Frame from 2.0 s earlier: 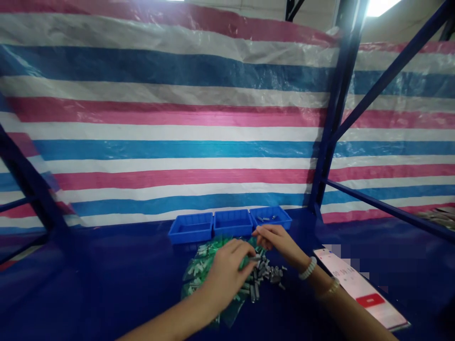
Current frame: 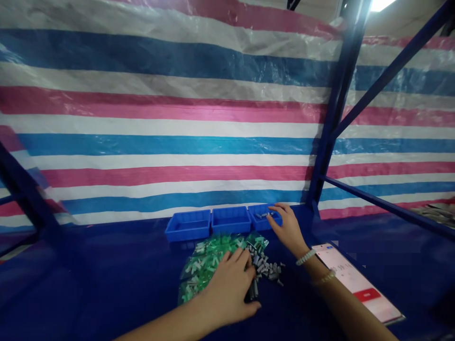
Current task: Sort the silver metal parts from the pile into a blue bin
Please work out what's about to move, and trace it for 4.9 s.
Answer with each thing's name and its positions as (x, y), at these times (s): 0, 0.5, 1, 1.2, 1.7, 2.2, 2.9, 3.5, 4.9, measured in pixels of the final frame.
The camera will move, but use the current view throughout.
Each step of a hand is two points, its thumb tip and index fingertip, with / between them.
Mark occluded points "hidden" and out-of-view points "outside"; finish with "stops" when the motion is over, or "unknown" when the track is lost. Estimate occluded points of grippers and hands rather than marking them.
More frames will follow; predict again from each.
silver metal sleeve: hidden (255, 264) (248, 236) (248, 243) (248, 238) (265, 209) hidden hidden hidden
silver metal sleeve: hidden hidden hidden hidden hidden hidden (256, 272) (249, 236) hidden
left hand: (261, 310)/(255, 282) (253, 272)/(254, 260) (241, 247)/(244, 240) (245, 258)/(251, 247) (236, 264)/(248, 242) (238, 256)/(250, 239) (251, 279)/(255, 267) (242, 252)/(246, 240) (237, 259)/(253, 246)
right hand: (269, 215)/(268, 208) (261, 220)/(259, 222) (246, 242)/(248, 239) (248, 246)/(245, 242) (248, 243)/(249, 237) (264, 212)/(261, 206) (257, 225)/(254, 225) (249, 241)/(250, 237) (269, 236)/(266, 237)

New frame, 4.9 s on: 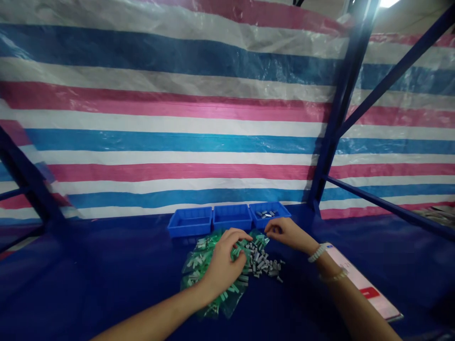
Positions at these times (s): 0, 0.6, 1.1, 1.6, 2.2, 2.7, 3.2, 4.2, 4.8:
silver metal sleeve: hidden hidden (251, 242) (250, 244) (265, 211) hidden hidden hidden hidden
left hand: (238, 255)/(253, 242) (235, 254)/(250, 244) (242, 258)/(251, 240) (243, 265)/(251, 239) (237, 253)/(251, 235) (233, 249)/(245, 236) (233, 250)/(243, 237) (241, 266)/(248, 245) (237, 257)/(251, 241)
right hand: (270, 234)/(266, 235) (262, 257)/(255, 258) (254, 245)/(250, 241) (250, 248)/(251, 243) (263, 214)/(262, 211) (262, 251)/(257, 255) (262, 254)/(261, 257) (248, 247)/(248, 239) (271, 211)/(266, 199)

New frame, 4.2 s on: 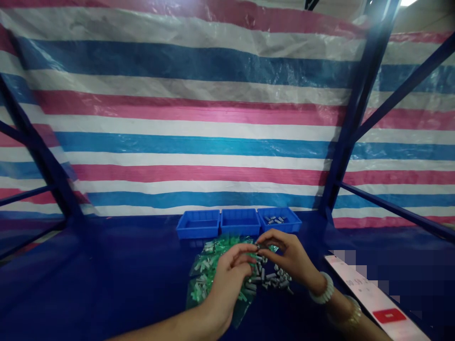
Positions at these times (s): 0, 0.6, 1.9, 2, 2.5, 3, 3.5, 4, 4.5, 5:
silver metal sleeve: hidden hidden (254, 249) (254, 253) (251, 249) (272, 213) hidden hidden hidden hidden
silver metal sleeve: hidden hidden hidden hidden hidden hidden hidden (279, 281) (277, 277) (264, 292)
left hand: (250, 272)/(257, 251) (246, 263)/(261, 247) (244, 265)/(254, 249) (249, 272)/(259, 261) (241, 269)/(250, 249) (233, 262)/(244, 245) (236, 267)/(249, 253) (239, 274)/(253, 264) (243, 278)/(256, 265) (261, 329)/(278, 296)
right hand: (258, 253)/(257, 245) (281, 216)/(276, 204) (254, 254)/(254, 250) (251, 260)/(251, 255) (252, 256)/(254, 249) (270, 216)/(270, 210) (291, 284)/(286, 283) (285, 284)/(284, 284) (281, 279)/(279, 275) (266, 294)/(255, 285)

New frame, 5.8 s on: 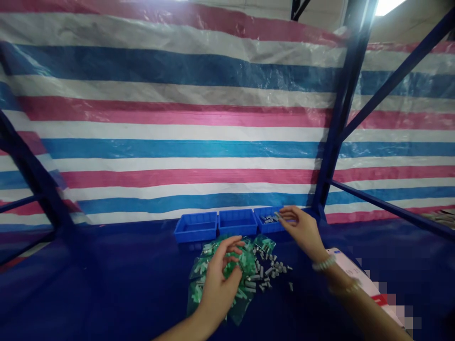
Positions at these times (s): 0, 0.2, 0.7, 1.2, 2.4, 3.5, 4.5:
left hand: (237, 267)/(242, 240) (236, 267)/(242, 243) (238, 272)/(246, 250) (239, 276)/(249, 253) (250, 296)/(258, 262) (235, 269)/(244, 251) (241, 263)/(246, 250)
right hand: (277, 220)/(278, 215) (275, 220)/(272, 214) (277, 264)/(266, 270) (280, 270)/(266, 272) (262, 265)/(263, 260) (268, 268)/(263, 268) (253, 248)/(253, 239)

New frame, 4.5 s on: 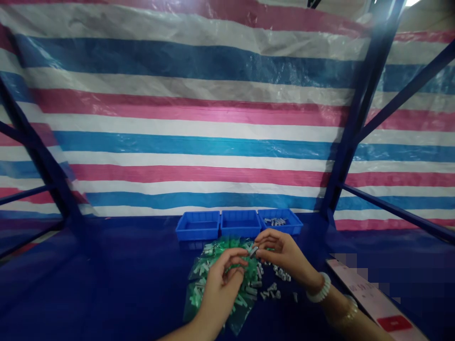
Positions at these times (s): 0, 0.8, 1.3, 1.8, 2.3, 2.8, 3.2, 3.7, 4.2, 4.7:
silver metal sleeve: (253, 251) (255, 252) (275, 220) hidden hidden hidden hidden hidden hidden hidden
left hand: (242, 269)/(248, 255) (244, 281)/(251, 260) (239, 273)/(247, 255) (249, 283)/(252, 248) (233, 282)/(248, 268) (213, 267)/(227, 265) (216, 266)/(234, 262) (245, 255)/(247, 252) (246, 258)/(244, 256) (241, 263)/(252, 265)
right hand: (255, 254)/(256, 244) (251, 258)/(251, 245) (276, 220)/(273, 217) (269, 256)/(258, 258) (268, 269)/(259, 268) (267, 267)/(261, 269) (264, 276)/(259, 272) (254, 257)/(256, 247) (260, 243)/(251, 250) (251, 256)/(249, 257)

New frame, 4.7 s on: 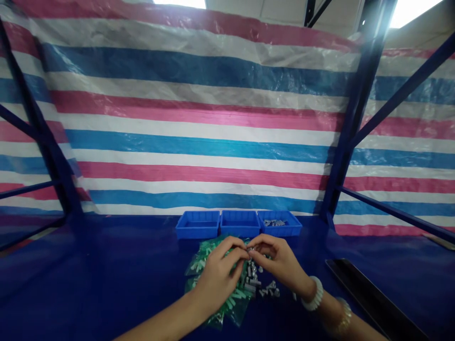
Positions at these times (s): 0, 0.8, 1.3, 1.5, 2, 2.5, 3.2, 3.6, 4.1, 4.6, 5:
small silver screw: hidden hidden (251, 253) (249, 250) (245, 219) hidden hidden hidden hidden hidden hidden
small silver screw: hidden hidden hidden hidden hidden hidden (252, 250) (251, 253) (248, 226) hidden hidden
left hand: (241, 257)/(251, 259) (233, 253)/(243, 247) (247, 257)/(247, 251) (250, 259)/(248, 250) (246, 220)/(245, 218) (242, 235)/(244, 235) (250, 258)/(249, 253) (252, 260)/(249, 252) (248, 225)/(249, 224) (235, 240)/(243, 237) (232, 246)/(240, 242)
right hand: (250, 251)/(248, 252) (265, 270)/(259, 271) (253, 256)/(251, 252) (250, 250)/(250, 254) (264, 224)/(261, 236) (265, 259)/(257, 259) (254, 254)/(251, 251) (254, 255)/(252, 253) (258, 242)/(256, 238) (260, 277)/(258, 278) (262, 283)/(264, 284)

